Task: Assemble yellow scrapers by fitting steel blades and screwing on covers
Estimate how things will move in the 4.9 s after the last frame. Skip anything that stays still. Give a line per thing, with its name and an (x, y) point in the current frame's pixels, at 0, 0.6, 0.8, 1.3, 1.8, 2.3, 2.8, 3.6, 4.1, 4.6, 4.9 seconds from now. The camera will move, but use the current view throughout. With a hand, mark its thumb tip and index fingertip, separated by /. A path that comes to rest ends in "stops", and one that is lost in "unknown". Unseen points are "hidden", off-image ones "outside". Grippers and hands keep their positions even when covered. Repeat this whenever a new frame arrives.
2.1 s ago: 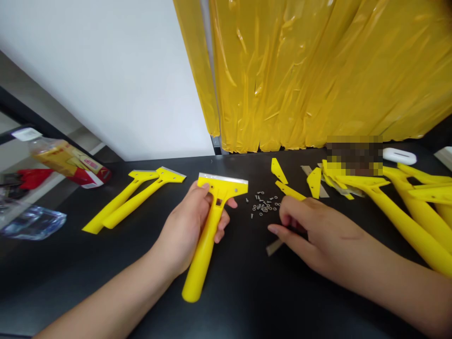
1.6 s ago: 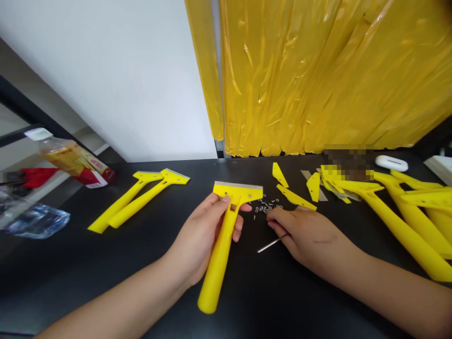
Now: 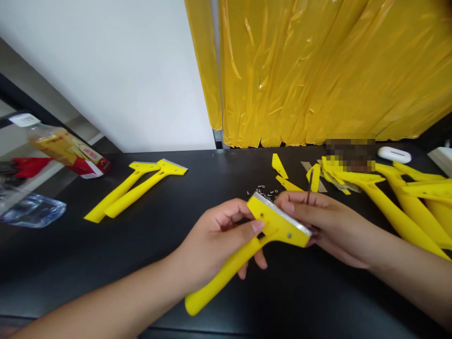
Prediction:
yellow scraper with blade: (246, 251) (220, 212) (219, 211) (220, 214) (222, 213) (223, 214) (225, 227) (235, 241) stops
small dark-handled screwdriver: (308, 207) (298, 182) (292, 182) (282, 188) (282, 190) (282, 190) (308, 187) (304, 194) (301, 195) stops
left hand: (267, 221)/(263, 225) (232, 180)/(223, 187) (230, 179)/(223, 186) (231, 180)/(227, 187) (233, 181)/(229, 188) (234, 182)/(229, 190) (242, 195)/(245, 200) (255, 209)/(255, 217) stops
right hand: (280, 201)/(280, 216) (296, 182)/(298, 181) (295, 178)/(293, 182) (279, 185)/(278, 189) (280, 186)/(279, 189) (279, 185)/(277, 189) (307, 186)/(305, 184) (305, 197)/(302, 191) (302, 197)/(298, 192) stops

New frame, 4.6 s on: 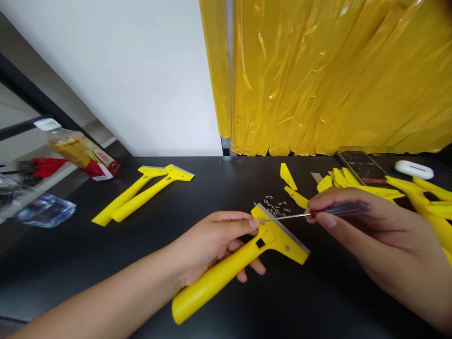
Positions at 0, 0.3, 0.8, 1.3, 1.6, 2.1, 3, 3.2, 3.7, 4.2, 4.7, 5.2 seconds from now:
small dark-handled screwdriver: (316, 213) (313, 211) (312, 209) (318, 210) (316, 218) (317, 225) (319, 225) (318, 225) (310, 208) (313, 207) (317, 218) (324, 232)
right hand: (313, 214)/(308, 208) (315, 213)/(310, 207) (316, 214)/(309, 206) (320, 213)/(316, 205) (313, 217)/(309, 213) (319, 231)/(313, 223) (319, 231)/(316, 221) (318, 231)/(316, 222) (313, 210)/(309, 203) (316, 207)/(312, 200) (316, 218)/(315, 215) (325, 251)/(318, 241)

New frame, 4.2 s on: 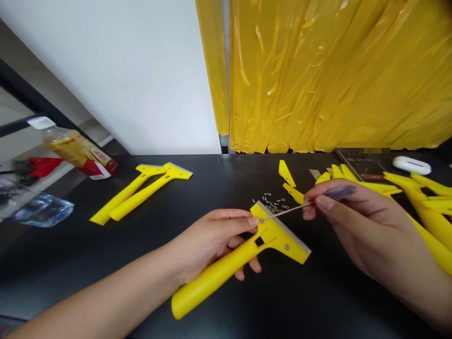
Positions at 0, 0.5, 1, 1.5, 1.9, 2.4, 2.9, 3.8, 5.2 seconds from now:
yellow scraper with blade: (242, 253) (242, 256) (241, 258) (229, 246) (227, 242) (230, 240) (230, 238) (237, 232) (187, 192)
small dark-handled screwdriver: (311, 202) (316, 214) (322, 228) (305, 232) (303, 228) (309, 223) (303, 219) (305, 214) hidden
tiny steel screw: (262, 220) (262, 219) (260, 217) (242, 200) (241, 198) (245, 198) (244, 197) (247, 195) hidden
left hand: (263, 221)/(263, 230) (264, 219)/(261, 225) (266, 219)/(262, 228) (242, 205)/(240, 213) (241, 206)/(241, 215) (242, 207)/(241, 217) (245, 204)/(243, 213) (247, 209)/(249, 195) (201, 182)/(194, 158)
right hand: (315, 203)/(310, 196) (315, 213)/(313, 210) (324, 246)/(317, 236) (309, 238)/(300, 233) (309, 236)/(301, 224) (317, 231)/(315, 219) (311, 232)/(309, 223) (308, 227)/(303, 220) unknown

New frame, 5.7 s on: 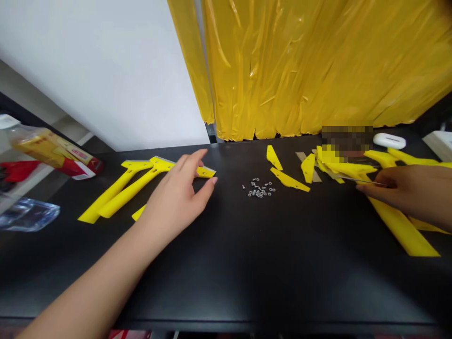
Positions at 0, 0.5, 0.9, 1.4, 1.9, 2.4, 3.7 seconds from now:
small dark-handled screwdriver: hidden (308, 193) (334, 162) (354, 138) (368, 122) (306, 167) (312, 184)
yellow scraper handle: (361, 195) (322, 206) (251, 235) (249, 236) (248, 234) (238, 233) (237, 239)
yellow blade cover plate: (290, 181) (290, 181) (290, 181) (290, 181) (290, 181) (290, 181) (313, 192)
left hand: (213, 179)/(208, 152) (250, 214)/(257, 184) (241, 187)/(251, 201) (244, 192)/(253, 213) (244, 192)/(254, 213) (240, 193)/(243, 208) (243, 199)/(252, 216)

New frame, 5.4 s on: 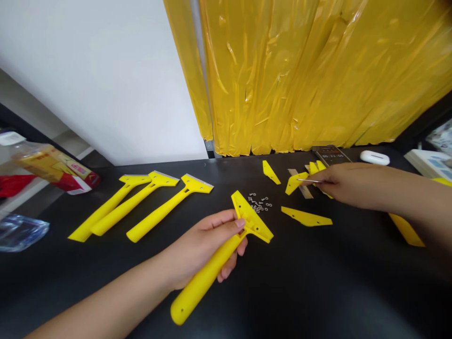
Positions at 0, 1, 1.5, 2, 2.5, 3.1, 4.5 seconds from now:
small dark-handled screwdriver: (321, 182) (311, 170) (313, 174) (306, 185) (297, 201) (283, 227) (316, 200)
yellow scraper handle: (224, 253) (223, 254) (224, 254) (224, 254) (218, 258) (215, 268) (209, 275)
yellow blade cover plate: (296, 182) (292, 174) (284, 185) stops
steel scraper blade: (302, 186) (302, 186) (302, 186) (292, 195) (278, 208) (256, 229) (245, 232)
left hand: (247, 218)/(246, 235) (248, 221)/(246, 237) (250, 222)/(248, 236) (250, 223)/(246, 238) (250, 227)/(251, 237) (251, 228)/(250, 243) (248, 224)/(238, 253)
right hand: (319, 185)/(303, 184) (298, 174)/(299, 173) (294, 176)/(307, 183) unknown

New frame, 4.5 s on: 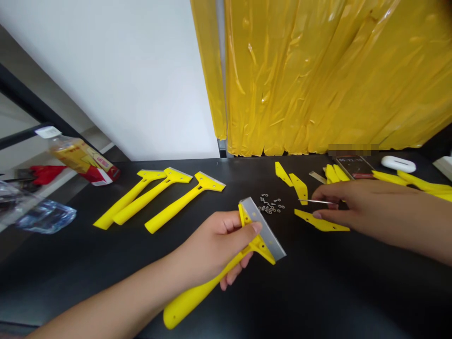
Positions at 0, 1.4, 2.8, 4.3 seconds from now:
small dark-handled screwdriver: (332, 203) (286, 223) (305, 218) (285, 234)
yellow scraper handle: (225, 268) (230, 271) (222, 265) (220, 247)
yellow blade cover plate: (321, 222) (272, 234) (256, 220) (238, 199)
steel scraper blade: (263, 229) (264, 239) (265, 214) (239, 190)
left hand: (263, 223)/(253, 250) (263, 231)/(261, 254) (263, 227)/(256, 239) (249, 201)/(240, 218)
right hand: (315, 214)/(320, 210) (265, 229)/(283, 239) (275, 219)/(282, 235) (276, 225)/(260, 220)

